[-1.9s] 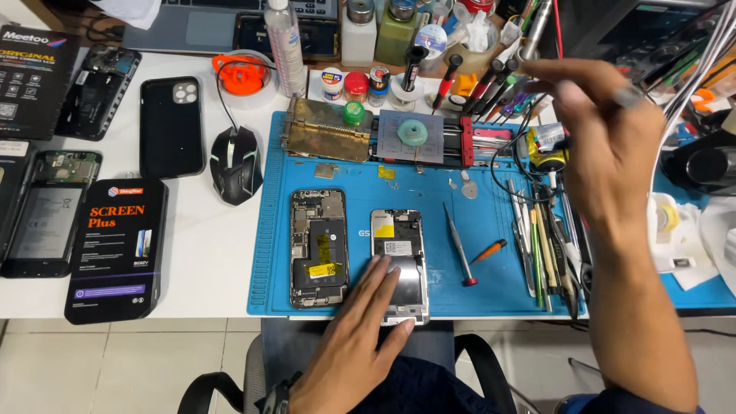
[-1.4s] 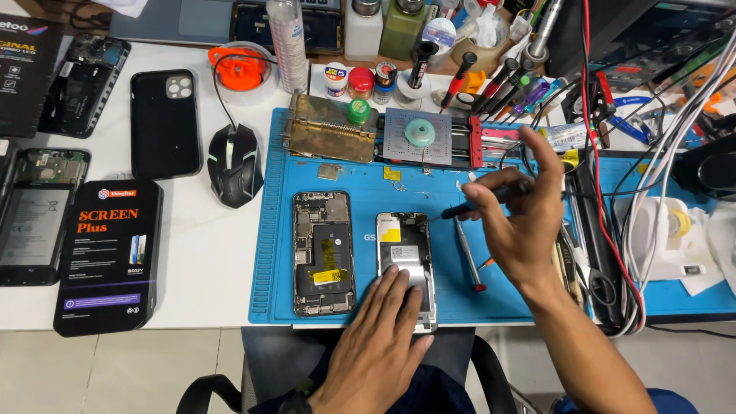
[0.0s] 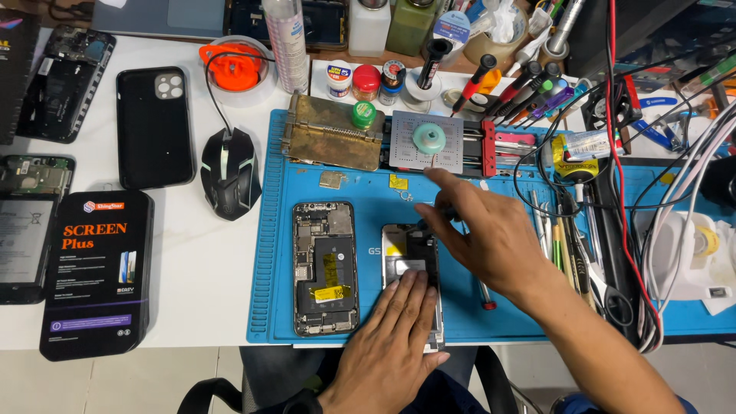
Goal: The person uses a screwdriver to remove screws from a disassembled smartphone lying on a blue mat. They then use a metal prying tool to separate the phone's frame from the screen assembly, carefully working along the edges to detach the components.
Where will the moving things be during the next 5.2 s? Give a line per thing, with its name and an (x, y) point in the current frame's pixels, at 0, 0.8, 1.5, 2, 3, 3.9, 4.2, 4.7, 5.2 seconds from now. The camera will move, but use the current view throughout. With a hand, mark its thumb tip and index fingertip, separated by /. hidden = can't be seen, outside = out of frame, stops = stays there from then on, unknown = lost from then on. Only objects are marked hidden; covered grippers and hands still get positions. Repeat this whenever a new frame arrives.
black-handled precision screwdriver: (443, 216) (425, 209) (416, 216) (416, 215) (419, 206) (443, 213) (438, 215) (429, 214) (428, 214)
left hand: (452, 357)/(434, 289) (447, 354)/(435, 289) (441, 355)/(432, 294) (443, 353)/(430, 293) (382, 220)/(379, 209) (380, 200)/(368, 208) (367, 204)/(381, 196) (384, 265)/(393, 248) (421, 312)/(420, 291)
right hand: (421, 211)/(430, 175) (431, 223)/(414, 187) (413, 210)/(409, 200) (418, 220)/(406, 196) (423, 194)/(427, 201) (455, 201)/(444, 196) (448, 202)/(436, 198) (431, 202)/(433, 204) (432, 201)/(433, 202)

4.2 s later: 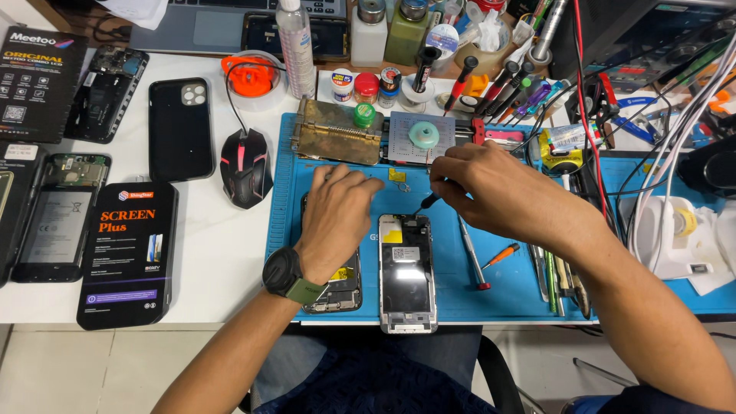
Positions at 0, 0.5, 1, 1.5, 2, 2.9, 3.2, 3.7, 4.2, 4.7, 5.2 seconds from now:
black-handled precision screwdriver: (432, 199) (424, 197) (424, 199) (424, 197) (425, 195) (424, 196) (423, 195) (419, 203) (416, 200) stops
left hand: (370, 196)/(382, 189) (385, 247)/(393, 231) (420, 289)/(419, 271) (421, 294)/(420, 270) (412, 303)/(424, 275) stops
right hand: (441, 185)/(431, 184) (426, 186)/(428, 189) (426, 186)/(428, 188) (426, 185)/(428, 187) (427, 178)/(439, 186) (427, 178)/(437, 186) (427, 177)/(439, 187) (422, 197)/(423, 199) (409, 210)/(418, 195) (420, 200)/(406, 177) (420, 199)/(409, 175)

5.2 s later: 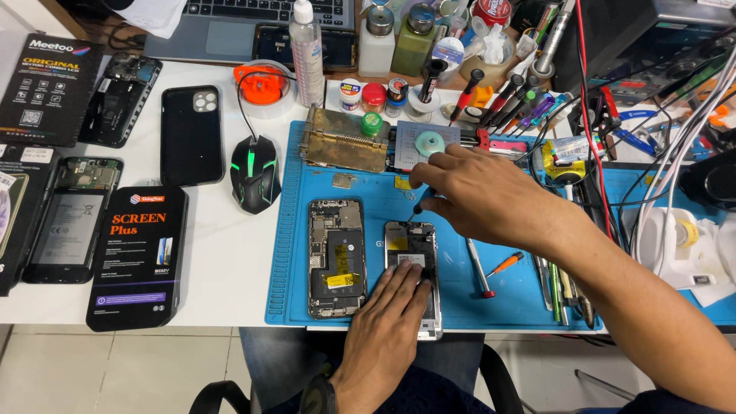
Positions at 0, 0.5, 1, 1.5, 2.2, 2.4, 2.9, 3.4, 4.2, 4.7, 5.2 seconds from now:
black-handled precision screwdriver: (422, 204) (430, 196) (427, 203) (428, 204) (426, 204) (428, 198) (413, 178) (424, 179) (449, 205) (437, 212) (518, 191)
left hand: (416, 307)/(428, 281) (416, 306)/(429, 281) (372, 219)/(379, 201) (368, 213)/(386, 200) (365, 212)/(379, 198) (367, 210)/(380, 199) (389, 196)/(387, 191) (388, 198)/(381, 195) (384, 203)/(390, 204) (418, 288)/(425, 278) (425, 285)/(427, 274)
right hand: (425, 207)/(414, 183) (419, 208)/(419, 181) (433, 193)/(431, 198) (431, 192)/(436, 199) (430, 191)/(435, 200) (433, 190)/(433, 194) (423, 162)/(419, 164) (434, 165)/(431, 167) (453, 190)/(460, 197) (436, 209)/(441, 200) (530, 210)/(528, 193)

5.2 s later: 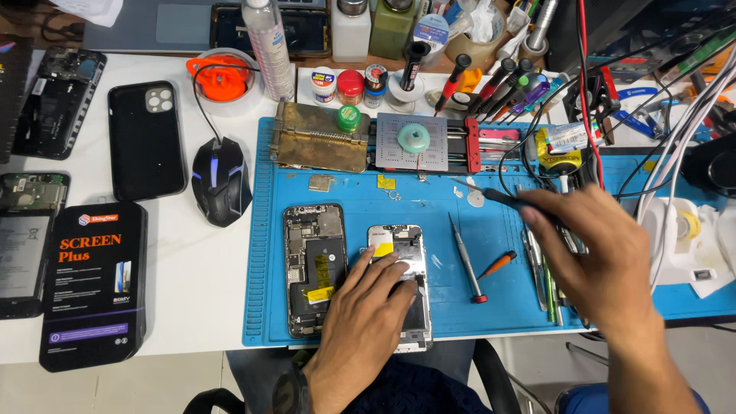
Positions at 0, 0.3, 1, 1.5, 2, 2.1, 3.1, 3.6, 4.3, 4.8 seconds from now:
black-handled precision screwdriver: (508, 201) (519, 259) (525, 292) stops
silver precision screwdriver with red cap: (466, 262) (466, 262) (478, 228) (446, 215) (427, 222) (427, 222) (430, 218) (417, 195) (427, 193) (469, 207)
left hand: (411, 296)/(413, 283) (414, 295)/(416, 280) (413, 295)/(414, 281) (413, 292)/(413, 281) (412, 294)/(413, 280) (412, 295)/(414, 279) (385, 272)/(391, 253) (367, 221)/(380, 207) (364, 230)/(378, 212) (406, 243)/(414, 228)
right hand: (522, 214)/(519, 196) (520, 290)/(528, 273) (519, 240)/(505, 225) (451, 215)/(462, 208) (424, 218)/(433, 205) (423, 218)/(416, 203) (431, 216)/(433, 209) (423, 190)/(421, 192) (432, 188)/(428, 188) (483, 208)/(477, 198)

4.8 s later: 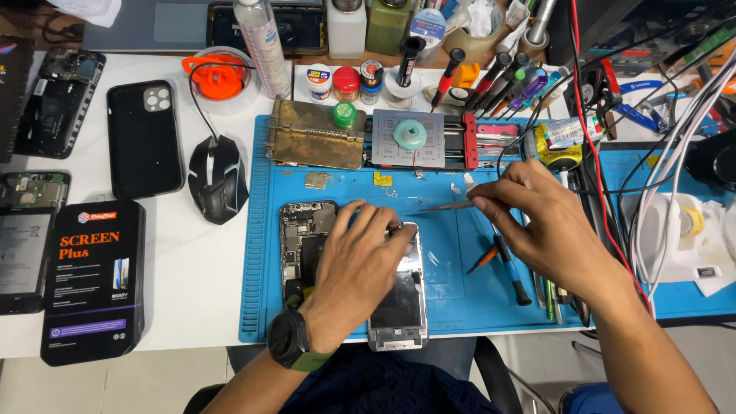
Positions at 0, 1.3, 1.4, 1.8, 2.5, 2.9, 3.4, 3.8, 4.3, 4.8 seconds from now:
silver precision screwdriver with red cap: (463, 205) (450, 228) (450, 228) (442, 230) (427, 233) (429, 235) (456, 237) (427, 208) (422, 207) (460, 213)
left hand: (401, 241)/(409, 226) (393, 227)/(400, 229) (393, 226)/(398, 231) (390, 233)/(403, 237) (389, 232)/(397, 236) (388, 231)/(396, 239) (412, 237)/(401, 230) (358, 215)/(360, 207) (356, 231)/(374, 210) (348, 226)/(367, 208)
right hand: (478, 205)/(472, 196) (458, 229)/(457, 223) (454, 228)/(455, 222) (411, 233)/(430, 233) (425, 241)/(430, 227) (425, 248)/(432, 226) (462, 247)/(457, 241) (434, 208)/(428, 207) (428, 209)/(421, 206) (474, 213)/(464, 205)

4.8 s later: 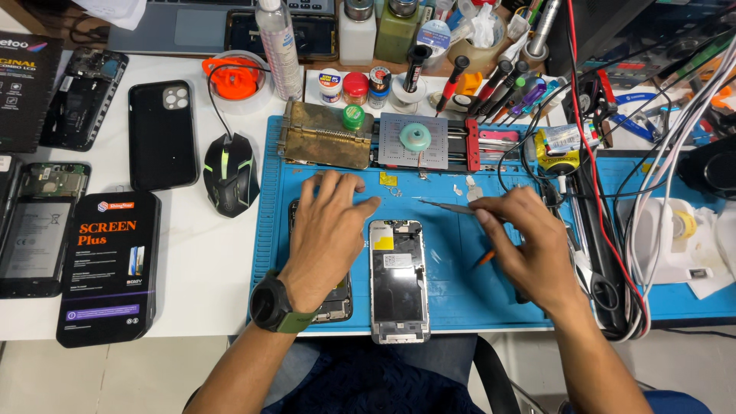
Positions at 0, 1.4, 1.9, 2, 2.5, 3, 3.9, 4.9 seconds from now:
phone screen assembly with yellow sticker: (399, 281) (398, 281) (397, 281) (398, 280) (398, 280) (398, 280) (396, 278) (415, 342)
silver precision screwdriver with red cap: (462, 209) (476, 290) stops
left hand: (354, 222)/(373, 205) (397, 233)/(396, 227) (396, 232)/(396, 221) (397, 232)/(396, 220) (389, 236)/(386, 216) (379, 230)/(377, 213) (393, 268)/(378, 231) (406, 304)/(403, 264)
right hand: (476, 210)/(466, 202) (432, 244)/(425, 221) (415, 237)/(412, 223) (415, 235)/(412, 223) (412, 233)/(412, 220) (414, 232)/(414, 219) (433, 294)/(431, 273) (468, 323)/(482, 270)

